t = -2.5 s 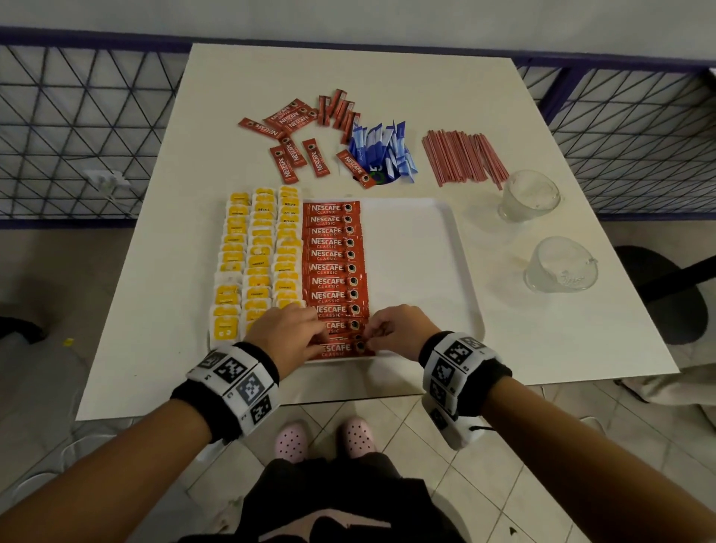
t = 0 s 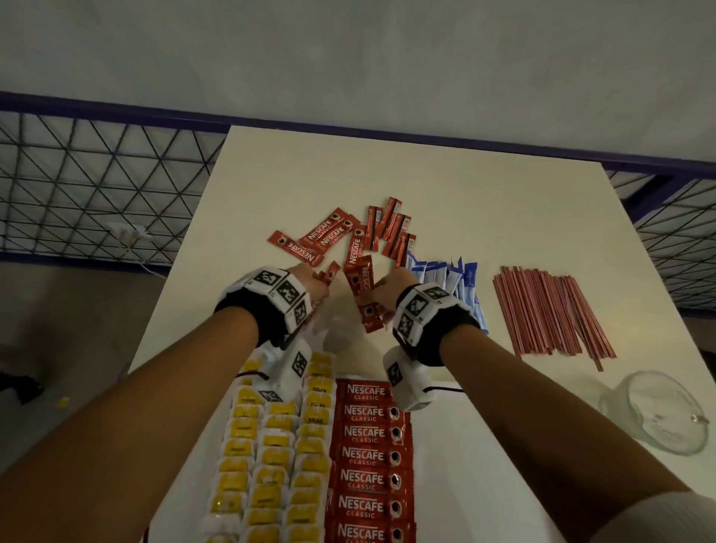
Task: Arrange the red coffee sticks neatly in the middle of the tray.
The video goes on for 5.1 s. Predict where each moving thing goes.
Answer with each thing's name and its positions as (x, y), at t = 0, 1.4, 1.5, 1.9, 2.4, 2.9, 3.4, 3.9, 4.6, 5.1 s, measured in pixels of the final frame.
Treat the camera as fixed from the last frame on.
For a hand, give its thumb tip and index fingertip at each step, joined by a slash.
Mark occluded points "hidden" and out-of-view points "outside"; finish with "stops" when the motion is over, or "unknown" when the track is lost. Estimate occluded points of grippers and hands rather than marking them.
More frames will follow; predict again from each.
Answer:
bunch of red coffee sticks: (326, 275) (232, 280) (237, 281) (277, 319) (281, 408) (299, 412) (305, 389) (297, 391) (329, 410) (332, 375)
small stack of red coffee sticks: (333, 232) (311, 231) (307, 227) (326, 348) hidden hidden hidden hidden hidden hidden
red Nescafe coffee stick: hidden hidden hidden hidden (351, 386) (377, 407) (371, 393) (370, 391) (373, 396) (376, 400)
red Nescafe coffee stick: hidden hidden hidden hidden hidden hidden hidden hidden (372, 372) (393, 415)
left hand: (325, 293)/(318, 287) (271, 252)/(257, 262) (280, 248)/(268, 257) (313, 284)/(319, 295) (329, 379)/(317, 400) (336, 381)/(324, 405) (338, 374)/(317, 402) (334, 377)/(314, 396) (374, 392)/(366, 398) (367, 384)/(344, 388)
right hand: (356, 296)/(371, 290) (321, 247)/(327, 236) (304, 247)/(309, 242) (286, 329)/(294, 323) (387, 397)/(386, 395) (410, 407)/(417, 412) (398, 396)/(411, 408) (392, 392)/(411, 405) (366, 376)/(375, 384) (362, 401)/(366, 410)

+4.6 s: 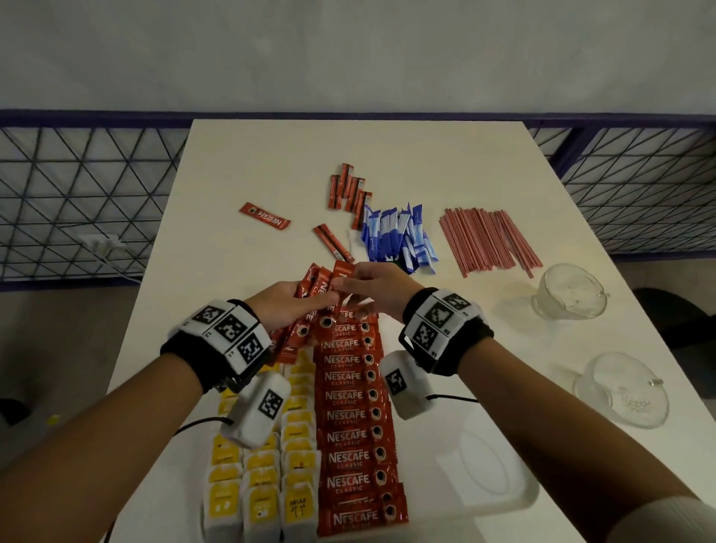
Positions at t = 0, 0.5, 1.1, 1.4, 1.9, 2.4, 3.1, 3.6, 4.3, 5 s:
bunch of red coffee sticks: (305, 307) (305, 279) (309, 296) (324, 306) (325, 315) (331, 300) (305, 289) (322, 305) (324, 318) (321, 327)
red Nescafe coffee stick: (338, 280) (358, 308) (348, 324) stops
red Nescafe coffee stick: hidden hidden hidden hidden hidden hidden (354, 297) (334, 328) (348, 337) (348, 342)
left hand: (342, 295)/(337, 304) (335, 291)/(318, 298) (325, 309)/(316, 308) (335, 325)/(320, 320) (340, 326)/(323, 313) (352, 322)/(332, 320) (342, 289)/(340, 304) (347, 321)/(332, 326) (341, 336)/(331, 323) (335, 336)/(327, 320)
right hand: (334, 284)/(342, 290) (333, 302)/(337, 307) (370, 325)/(374, 328) (364, 327)/(379, 324) (370, 326)/(386, 317) (362, 314)/(374, 305) (370, 312)/(378, 312) (340, 312)/(348, 314) (374, 334)/(379, 334) (373, 338)/(383, 336)

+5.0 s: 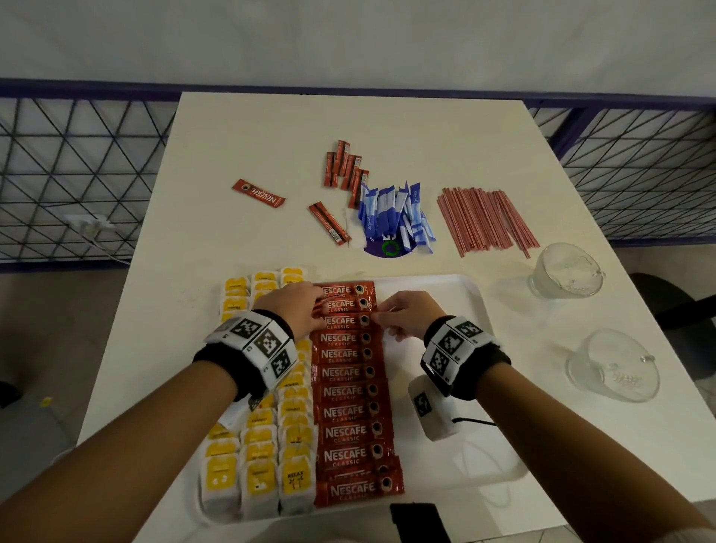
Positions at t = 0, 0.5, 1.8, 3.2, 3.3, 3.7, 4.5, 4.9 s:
red Nescafe coffee stick: hidden (336, 283) (346, 335) stops
red Nescafe coffee stick: hidden hidden hidden (335, 308) (344, 311) (347, 324) (348, 355) (348, 357)
left hand: (332, 314)/(324, 299) (352, 311)/(347, 314) (330, 331)/(326, 325) (354, 318)/(348, 326) (341, 308)/(342, 314) (333, 318)/(331, 325) (337, 353)/(330, 341) (334, 287)/(341, 301)
right hand: (370, 317)/(380, 314) (343, 300)/(348, 281) (372, 335)/(374, 329) (348, 306)/(354, 303) (359, 307)/(360, 306) (375, 318)/(370, 312) (371, 352)/(384, 343) (362, 330)/(379, 323)

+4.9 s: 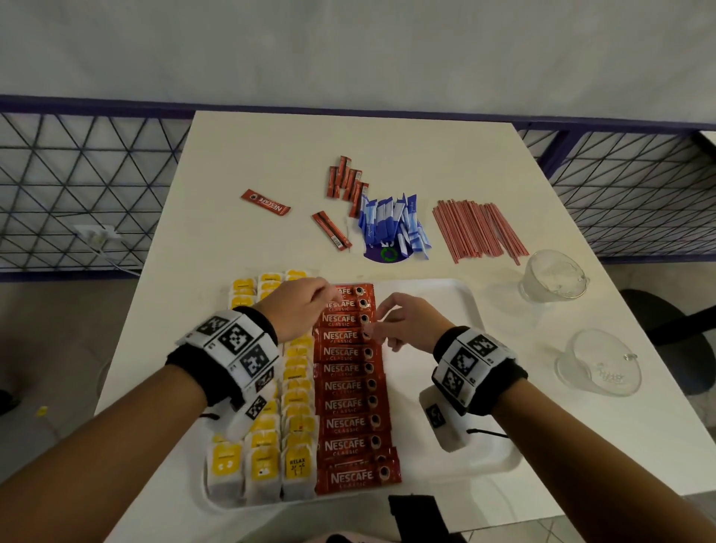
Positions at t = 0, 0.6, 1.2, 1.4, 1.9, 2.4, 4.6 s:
red Nescafe coffee stick: (265, 203) (265, 203) (265, 203) (265, 203) (265, 203) (265, 203) (237, 190)
pair of red coffee sticks: (331, 231) (331, 231) (331, 231) (331, 231) (331, 231) (331, 231) (279, 174)
bunch of red coffee sticks: (347, 184) (347, 184) (347, 184) (347, 184) (347, 184) (347, 184) (327, 161)
red Nescafe coffee stick: hidden (344, 280) (355, 295) (350, 338) (351, 366) (350, 369) hidden
left hand: (336, 284)/(342, 299) (338, 287)/(341, 297) (337, 313)/(336, 308) (329, 332)/(333, 326) (337, 357)/(336, 350) (339, 361)/(334, 350) (233, 199)/(231, 198)
right hand: (362, 326)/(377, 319) (342, 304)/(347, 313) (347, 304)/(353, 311) (377, 321)/(377, 319) (380, 362)/(384, 356) (376, 365)/(386, 357) (302, 183)/(314, 171)

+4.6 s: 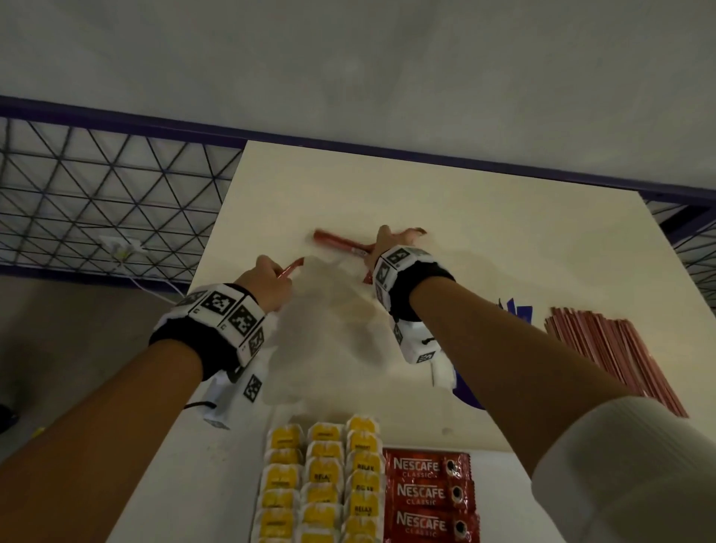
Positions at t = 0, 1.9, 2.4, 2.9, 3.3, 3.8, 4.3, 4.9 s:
bunch of red coffee sticks: (409, 236) (296, 301) (302, 400) outside hidden outside outside outside
red Nescafe coffee stick: hidden (408, 306) (375, 397) outside outside outside outside outside
left hand: (283, 281)/(279, 275) (332, 283)/(318, 286) (357, 319)/(352, 353) (453, 529)/outside outside outside outside outside
right hand: (372, 261)/(388, 242) (397, 318)/(406, 306) (380, 369)/(401, 369) outside outside outside outside outside

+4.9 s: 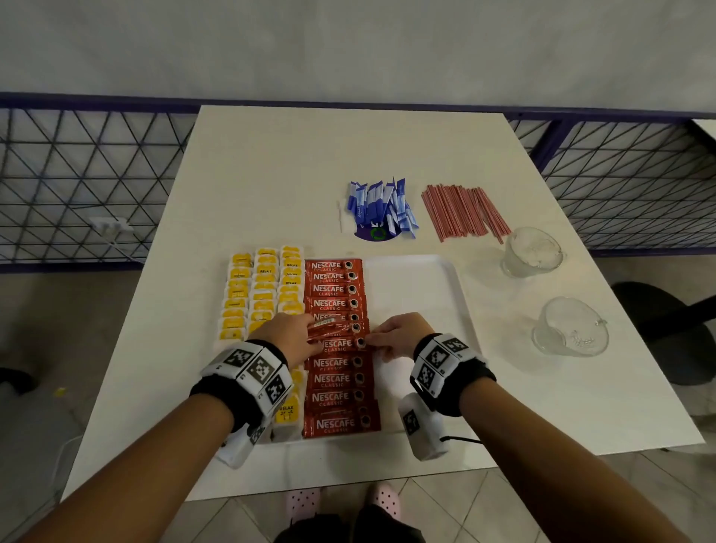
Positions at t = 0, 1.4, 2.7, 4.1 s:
bunch of red coffee sticks: (324, 327) (285, 326) (309, 328) (310, 310)
red Nescafe coffee stick: (339, 344) (343, 366) (343, 366) hidden
left hand: (327, 341)/(318, 329) (321, 330)/(323, 340) (326, 344)/(322, 340) (336, 312)/(321, 323)
right hand: (364, 341)/(373, 341) (345, 332)/(343, 322) (372, 330)/(373, 334) (357, 353)/(370, 347)

